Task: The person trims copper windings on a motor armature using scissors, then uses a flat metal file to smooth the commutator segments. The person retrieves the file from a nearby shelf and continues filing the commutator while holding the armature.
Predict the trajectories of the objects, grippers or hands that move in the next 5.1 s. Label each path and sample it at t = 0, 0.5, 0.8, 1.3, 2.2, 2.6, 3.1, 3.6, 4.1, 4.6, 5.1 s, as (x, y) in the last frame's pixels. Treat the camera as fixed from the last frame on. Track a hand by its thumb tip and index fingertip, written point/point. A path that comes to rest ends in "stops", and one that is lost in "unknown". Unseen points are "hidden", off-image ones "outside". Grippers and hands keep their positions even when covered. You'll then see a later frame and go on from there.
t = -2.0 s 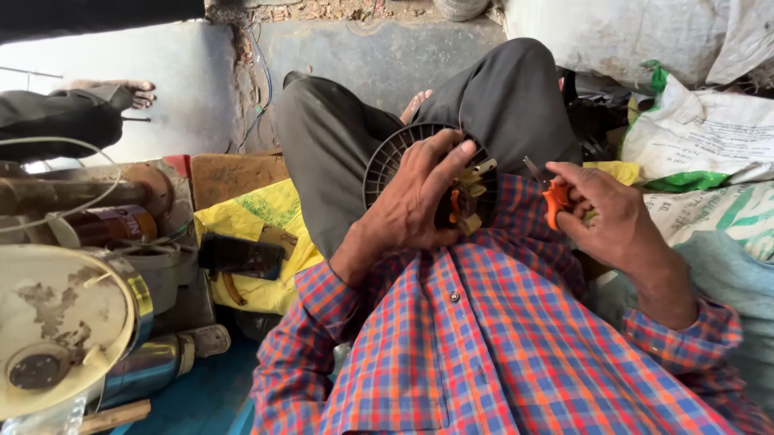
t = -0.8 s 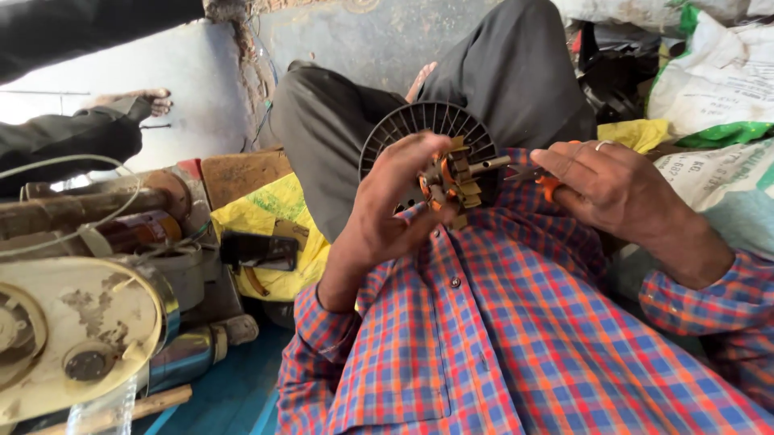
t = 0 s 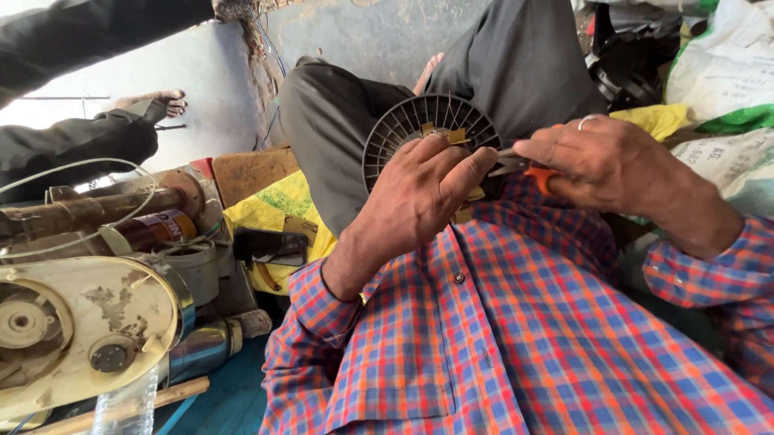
orange-handled scissors: (530, 168) (513, 172) (515, 174) (514, 170) (497, 164) (534, 147) (551, 150) (546, 164) (534, 161) (536, 171) (519, 176)
motor armature with copper windings: (450, 174) (448, 173) (451, 170) (448, 162) (443, 161) (443, 157) (457, 168) (451, 171) (451, 171) (463, 168) (465, 177)
left hand: (480, 192)/(492, 147) (482, 189)/(508, 149) (489, 186)/(516, 149) (482, 183)/(506, 139) (470, 172)/(480, 146) (439, 204)/(398, 144) (467, 222)/(447, 117) (504, 125)/(516, 124) (413, 91)/(397, 49) (488, 170)/(502, 125) (488, 171)/(511, 135)
right hand: (544, 178)/(519, 146) (508, 174)/(491, 153) (497, 177)/(486, 150) (513, 166)/(509, 157) (508, 166)/(493, 151) (545, 164)/(525, 120) (560, 165)/(550, 122) (536, 207)/(523, 149) (525, 190)/(521, 135) (553, 190)/(534, 150) (529, 185)/(506, 161)

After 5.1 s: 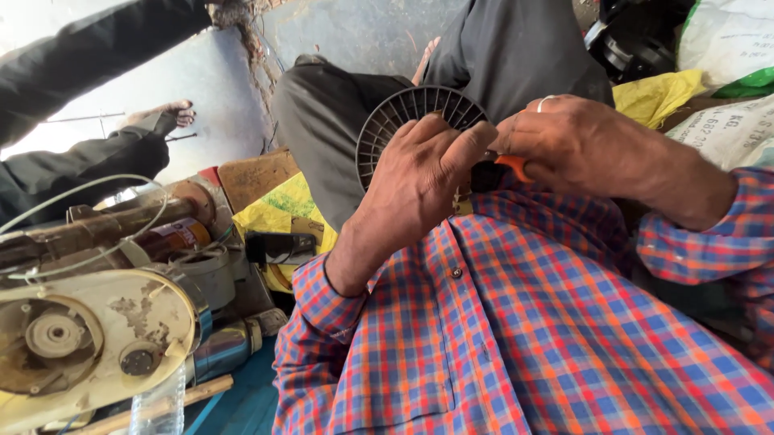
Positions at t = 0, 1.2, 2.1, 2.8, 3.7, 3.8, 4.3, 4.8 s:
orange-handled scissors: (508, 161) (534, 113) (514, 153) (486, 160) (515, 131) (512, 140) (505, 151) (505, 149)
motor armature with copper windings: (450, 167) (446, 164) (435, 164) (432, 167) (432, 161) (434, 159) (431, 165) (436, 156)
left hand: (471, 160)/(490, 121) (432, 203)/(441, 140) (452, 184)/(429, 97) (459, 157)/(463, 132) (453, 203)/(417, 108) (456, 198)/(418, 98) (450, 174)/(435, 112) (456, 166)/(469, 115)
right hand: (520, 169)/(492, 147) (544, 124)/(521, 86) (531, 173)/(498, 132) (502, 153)/(477, 137) (537, 138)/(498, 105) (531, 152)/(495, 114) (523, 169)/(484, 132) (514, 160)/(484, 131)

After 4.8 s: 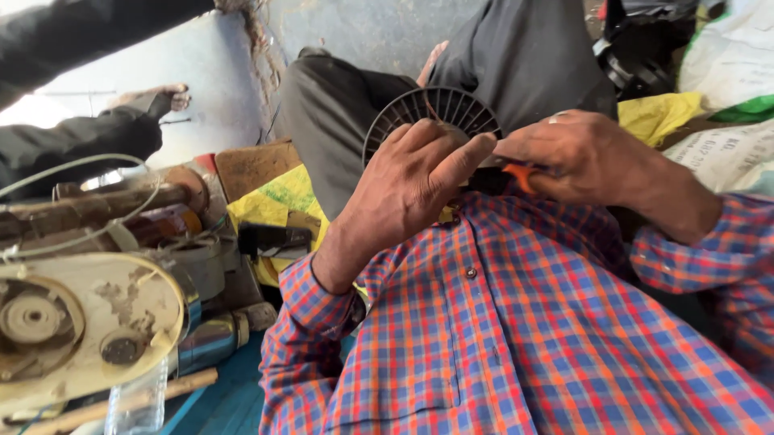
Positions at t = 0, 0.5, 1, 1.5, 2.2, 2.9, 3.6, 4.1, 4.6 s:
orange-handled scissors: (514, 169) (503, 171) (526, 157) (522, 161) (505, 172) (513, 144) (524, 170) (501, 174) (501, 165)
left hand: (470, 180)/(490, 133) (474, 175)/(490, 144) (415, 206)/(392, 138) (461, 219)/(431, 116) (483, 172)/(493, 140) (418, 207)/(408, 137) (470, 227)/(433, 126) (474, 178)/(489, 153) (470, 172)/(476, 148)
right hand: (521, 180)/(496, 149) (513, 170)/(493, 157) (543, 171)/(515, 128) (540, 178)/(511, 139) (509, 177)/(488, 161) (528, 152)/(495, 126) (542, 180)/(507, 146) (508, 178)/(482, 158) (513, 165)/(485, 150)

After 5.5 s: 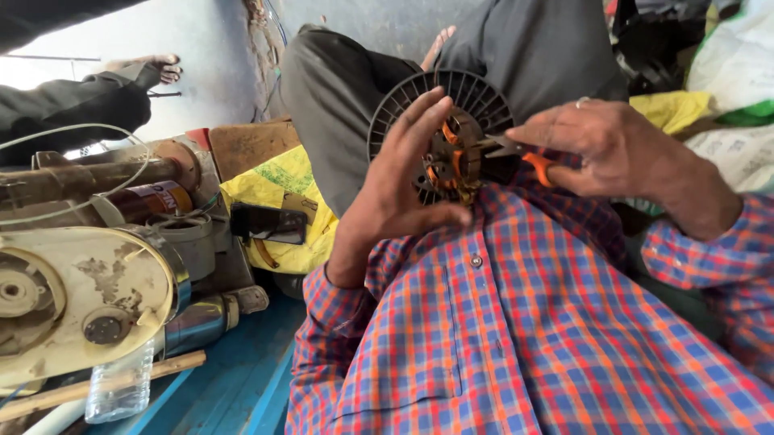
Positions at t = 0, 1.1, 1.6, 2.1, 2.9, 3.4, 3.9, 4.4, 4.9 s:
orange-handled scissors: (527, 156) (515, 136) (547, 129) (538, 155) (543, 147) (543, 149) (540, 157) stops
motor armature with copper windings: (455, 155) (460, 146) (456, 158) (468, 157) (467, 169) (462, 177) (471, 173) (478, 174) (485, 171)
left hand: (467, 217)/(448, 102) (444, 156)/(452, 126) (456, 202)/(458, 105) (478, 176)/(469, 100) (492, 160)/(487, 161) (481, 158)/(486, 156) (482, 160)/(493, 150) (491, 162)/(521, 133) (501, 157)/(520, 134)
right hand: (542, 172)/(513, 134) (536, 140)/(503, 119) (559, 145)/(537, 103) (553, 170)/(522, 132) (554, 168)/(531, 128) (552, 168)/(532, 131) (553, 169)/(530, 135) (548, 175)/(523, 140) (545, 174)/(521, 145)

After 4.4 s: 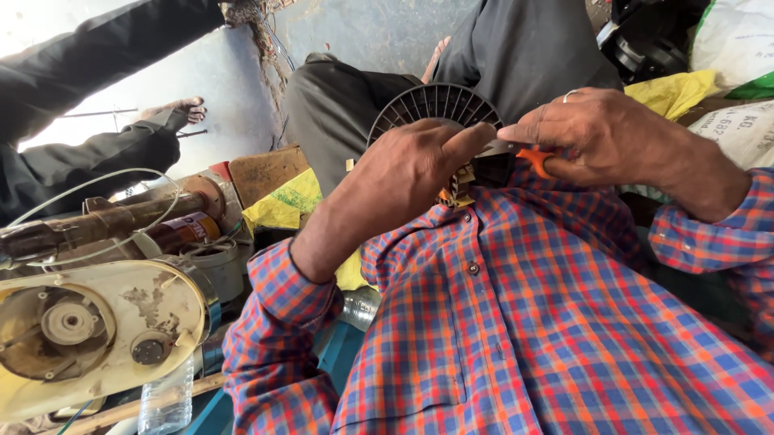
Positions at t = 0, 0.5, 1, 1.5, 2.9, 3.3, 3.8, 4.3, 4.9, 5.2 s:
orange-handled scissors: (520, 151) (521, 153) (515, 158) (503, 144) (508, 162) (491, 151) (522, 137) (525, 147) (508, 155) (512, 156)
motor armature with copper windings: (455, 173) (462, 169) (468, 169) (452, 156) (449, 154) (436, 153) (443, 163) (450, 152) stops
left hand: (465, 159)/(488, 128) (475, 153)/(488, 128) (483, 158)/(501, 129) (416, 151)/(400, 129) (473, 165)/(481, 144) (456, 170)/(441, 151) (457, 202)/(441, 121) (470, 196)/(419, 100) (476, 152)/(493, 121) (482, 156)/(495, 124)
right hand: (536, 164)/(504, 133) (532, 164)/(501, 138) (521, 160)/(495, 146) (530, 142)/(490, 128) (510, 157)/(486, 142) (517, 148)/(485, 132) (543, 143)/(508, 112) (546, 161)/(509, 127) (517, 161)/(493, 141) (514, 148)/(492, 140)

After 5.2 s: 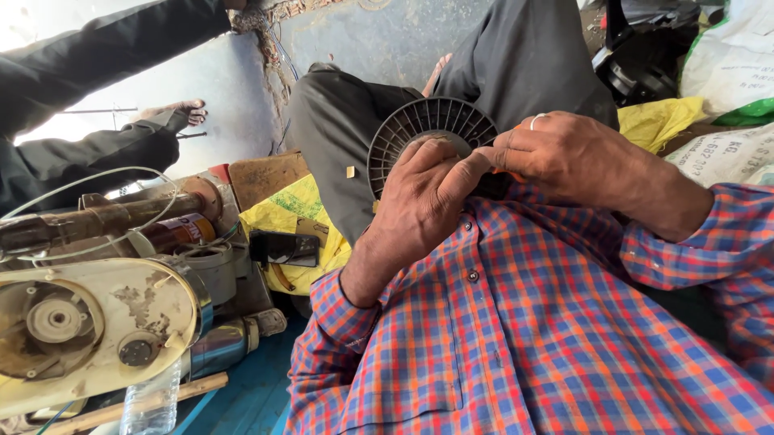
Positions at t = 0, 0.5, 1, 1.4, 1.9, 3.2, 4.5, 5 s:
orange-handled scissors: (505, 174) (491, 168) (525, 158) (449, 185) (362, 215) hidden hidden (286, 248)
motor armature with copper windings: (447, 172) (434, 170) (435, 188) (435, 188) (435, 188) (435, 188) (435, 188) (437, 180)
left hand: (476, 175)/(489, 146) (467, 173)/(467, 160) (384, 226)/(373, 201) (447, 256)/(423, 239) (370, 258)/(336, 225) (321, 221)/(310, 205) (328, 210)/(312, 208) (408, 196)/(392, 160)
right hand: (508, 166)/(487, 158) (504, 168)/(473, 150) (518, 182)/(491, 148) (422, 260)/(407, 239) (399, 309)/(349, 272) (610, 155)/(610, 144) (602, 186)/(597, 173) (651, 179)/(649, 166)

